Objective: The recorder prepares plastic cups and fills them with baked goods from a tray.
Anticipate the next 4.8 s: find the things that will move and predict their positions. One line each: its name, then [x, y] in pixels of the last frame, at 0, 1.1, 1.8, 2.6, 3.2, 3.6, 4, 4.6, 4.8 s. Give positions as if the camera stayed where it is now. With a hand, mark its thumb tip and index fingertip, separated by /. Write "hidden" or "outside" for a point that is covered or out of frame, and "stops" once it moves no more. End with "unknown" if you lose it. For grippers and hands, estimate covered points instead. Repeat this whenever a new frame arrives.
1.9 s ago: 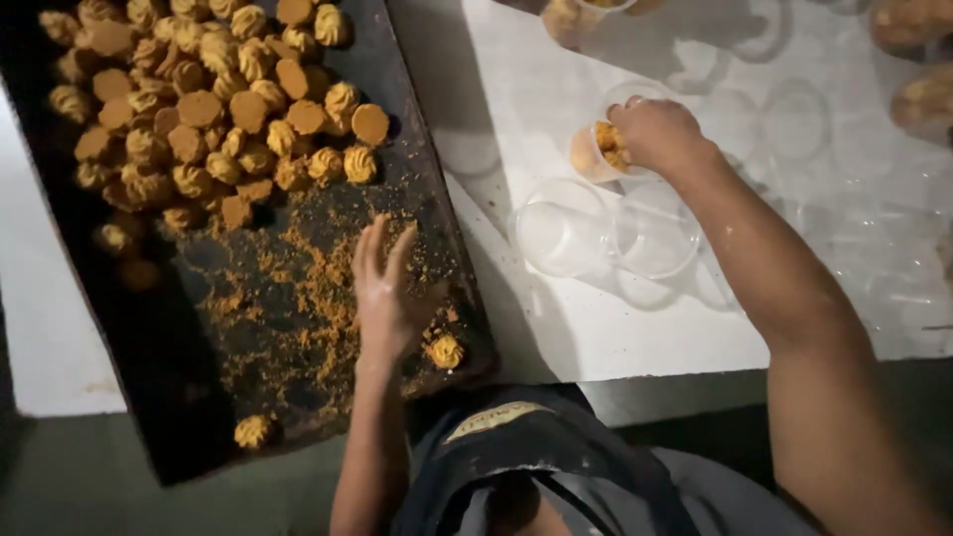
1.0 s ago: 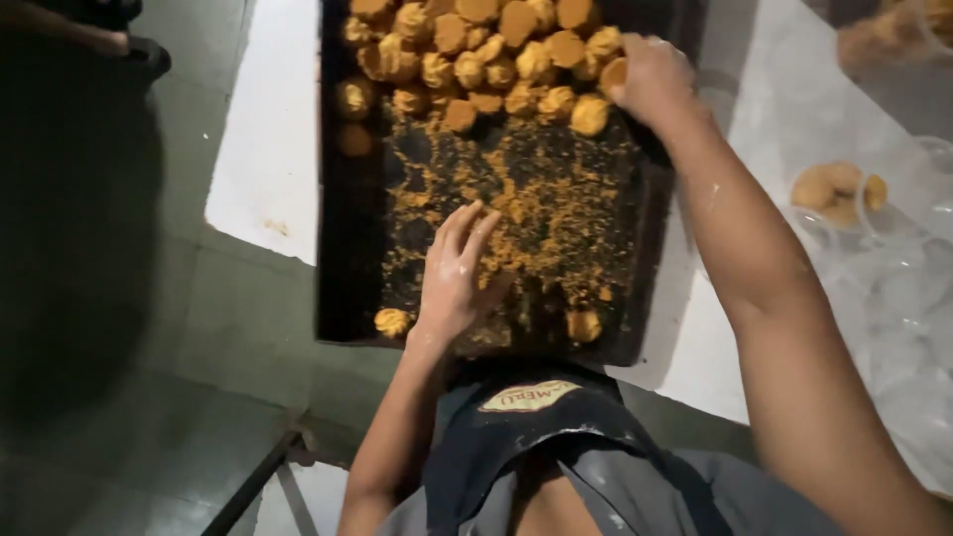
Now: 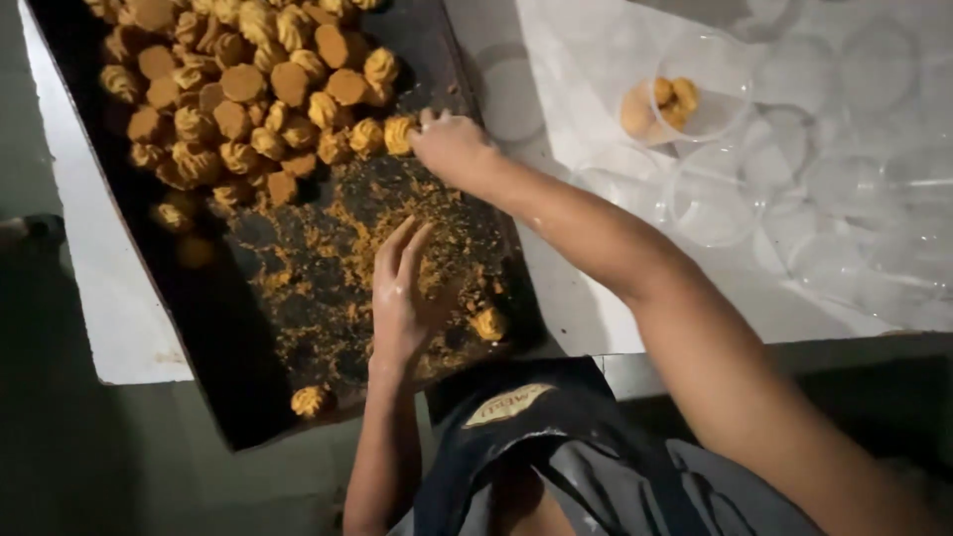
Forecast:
golden cookie: hidden hidden [372, 102] [678, 121] hidden hidden hidden hidden hidden
golden cookie: hidden hidden hidden hidden [698, 71] [706, 85] [668, 88] hidden hidden
left hand: [453, 287]/[428, 231] [420, 288]/[389, 252] [311, 327]/[266, 269] [317, 85]/[310, 100] [705, 70]/[694, 56] [696, 99]/[720, 79] [592, 160]/[608, 134] [423, 234]/[414, 210] [319, 246]/[300, 227]

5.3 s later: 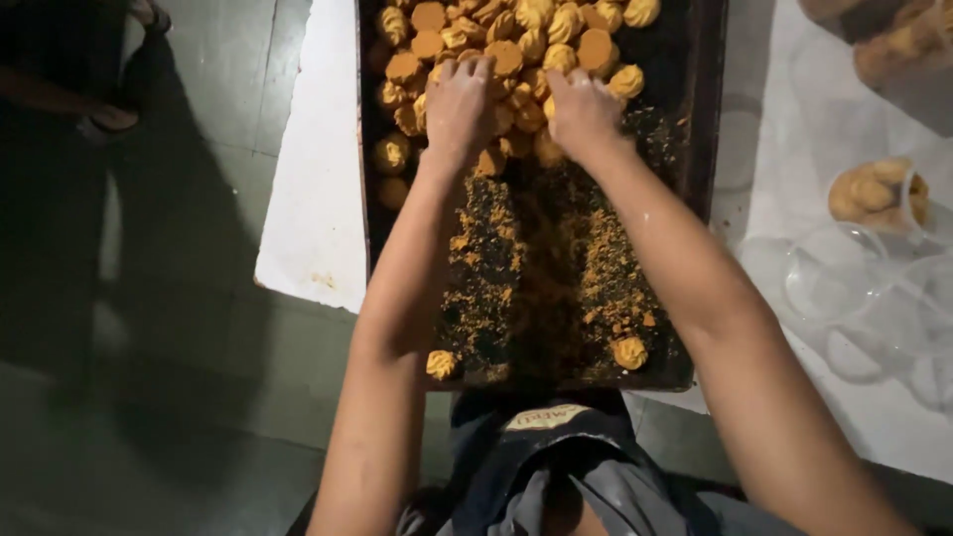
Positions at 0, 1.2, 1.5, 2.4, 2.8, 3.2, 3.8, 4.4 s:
golden cookie: hidden hidden hidden hidden [588, 127] [552, 135] [874, 177] outside
golden cookie: hidden hidden hidden hidden hidden hidden [721, 150] [926, 187]
left hand: [483, 92]/[483, 54] outside outside [571, 124]/[569, 102] [503, 114]/[508, 77] [499, 130]/[492, 106] [718, 151]/[719, 112] [918, 180]/[918, 174]
right hand: [559, 124]/[555, 80] [938, 177]/[936, 166] outside [910, 189]/[921, 176] [684, 147]/[683, 129] [555, 152]/[550, 101] [841, 201]/[864, 162] outside

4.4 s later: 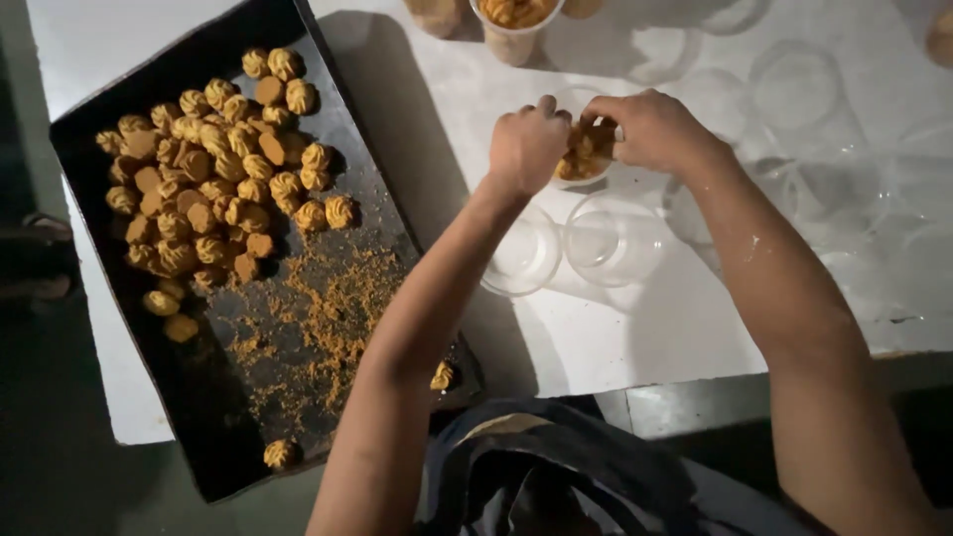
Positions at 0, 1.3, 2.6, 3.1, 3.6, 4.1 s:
golden cookie: hidden hidden [441, 214] [529, 177] [557, 124] hidden
left hand: [558, 135]/[559, 129] [250, 301]/[220, 277] [452, 228]/[425, 200] [540, 198]/[513, 160] [362, 247]/[329, 215] [204, 265]/[172, 245]
right hand: [614, 147]/[589, 119] [248, 223]/[256, 191] [567, 137]/[566, 128] [552, 194]/[534, 159] [555, 145]/[556, 117] [520, 129]/[516, 119]

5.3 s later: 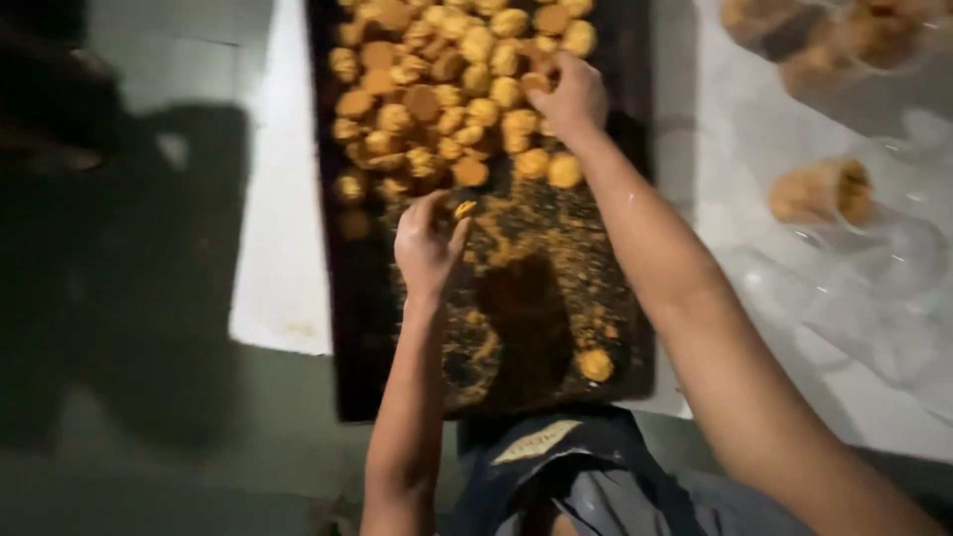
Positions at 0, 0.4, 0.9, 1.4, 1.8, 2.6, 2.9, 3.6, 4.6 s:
golden cookie: [465, 210] [698, 205] [880, 205] hidden hidden hidden hidden hidden hidden
golden cookie: [536, 85] [888, 183] hidden hidden hidden hidden hidden hidden hidden
golden cookie: hidden [526, 168] [526, 168] [526, 168] [526, 168] [536, 201] [780, 186] hidden hidden
left hand: [469, 218]/[444, 194] [685, 220]/[686, 191] [866, 206]/[887, 191] [753, 215]/[774, 207] [518, 247]/[514, 232] [486, 190]/[449, 163] [473, 173]/[454, 167] [863, 187]/[870, 168] [832, 164]/[849, 147]
right hand: [536, 87]/[555, 68] [868, 183]/[890, 165] outside [849, 207]/[865, 189] [732, 205]/[737, 195] [542, 207]/[550, 165] [757, 211]/[791, 168] [948, 234]/outside [807, 215]/[801, 210]

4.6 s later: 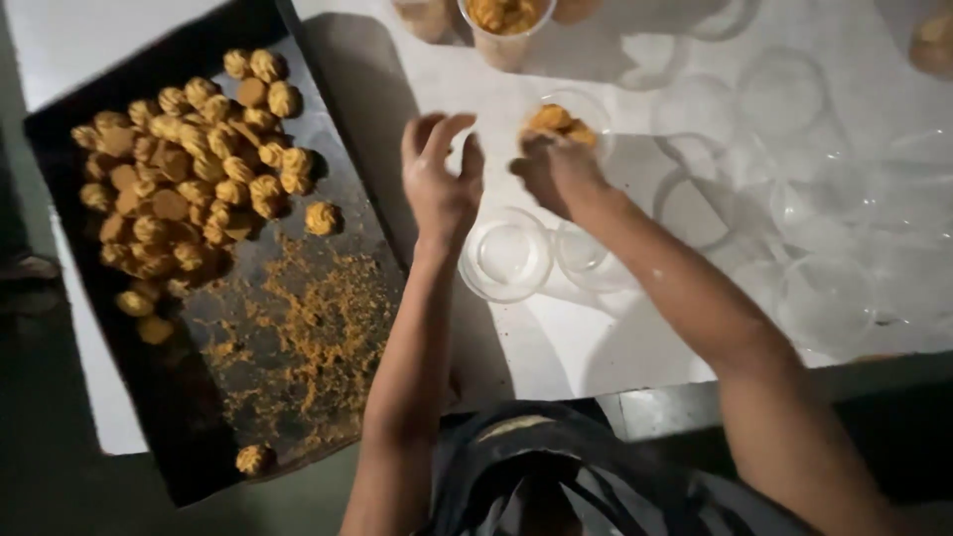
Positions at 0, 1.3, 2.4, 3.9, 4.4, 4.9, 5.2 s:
black baking tray: [231, 246] [231, 246] [231, 246] [231, 246] [282, 268] [289, 280] [286, 262]
golden swirl cookie: [410, 383] [410, 383] [410, 383] [410, 383] [410, 383] [416, 392] [433, 383]
left hand: [465, 142]/[465, 124] [313, 415]/[208, 403] [529, 359]/[519, 340] [215, 359]/[154, 324] [162, 426]/[152, 429] [242, 448]/[232, 437] [249, 447]/[247, 445]
right hand: [533, 178]/[530, 174] [390, 404]/[346, 392] [754, 226]/[779, 180] [278, 289]/[237, 261] [381, 167]/[395, 145] [420, 394]/[401, 371] [433, 385]/[435, 370]

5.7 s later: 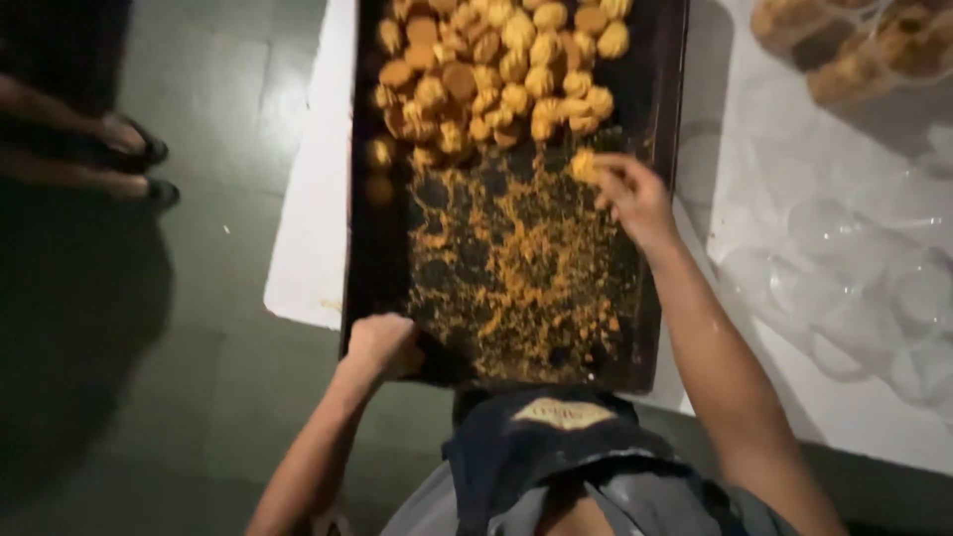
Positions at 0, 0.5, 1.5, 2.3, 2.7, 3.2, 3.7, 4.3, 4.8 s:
black baking tray: [514, 156] [508, 157] [406, 163] [400, 159] [550, 157] [521, 196] [516, 171] stops
left hand: [409, 349]/[398, 343] [511, 211]/[473, 181] [406, 366]/[400, 374] [375, 303]/[339, 299] [410, 171]/[415, 138] [369, 176]/[363, 126] [540, 226]/[544, 198] [553, 229]/[549, 201] [836, 289]/[832, 261]
right hand: [598, 177]/[597, 164] [654, 246]/[665, 256] [555, 178]/[553, 153] [445, 329]/[460, 325] [531, 421]/[547, 400] [591, 392]/[589, 373] [613, 242]/[586, 206] [686, 268]/[695, 233] [818, 297]/[812, 280]

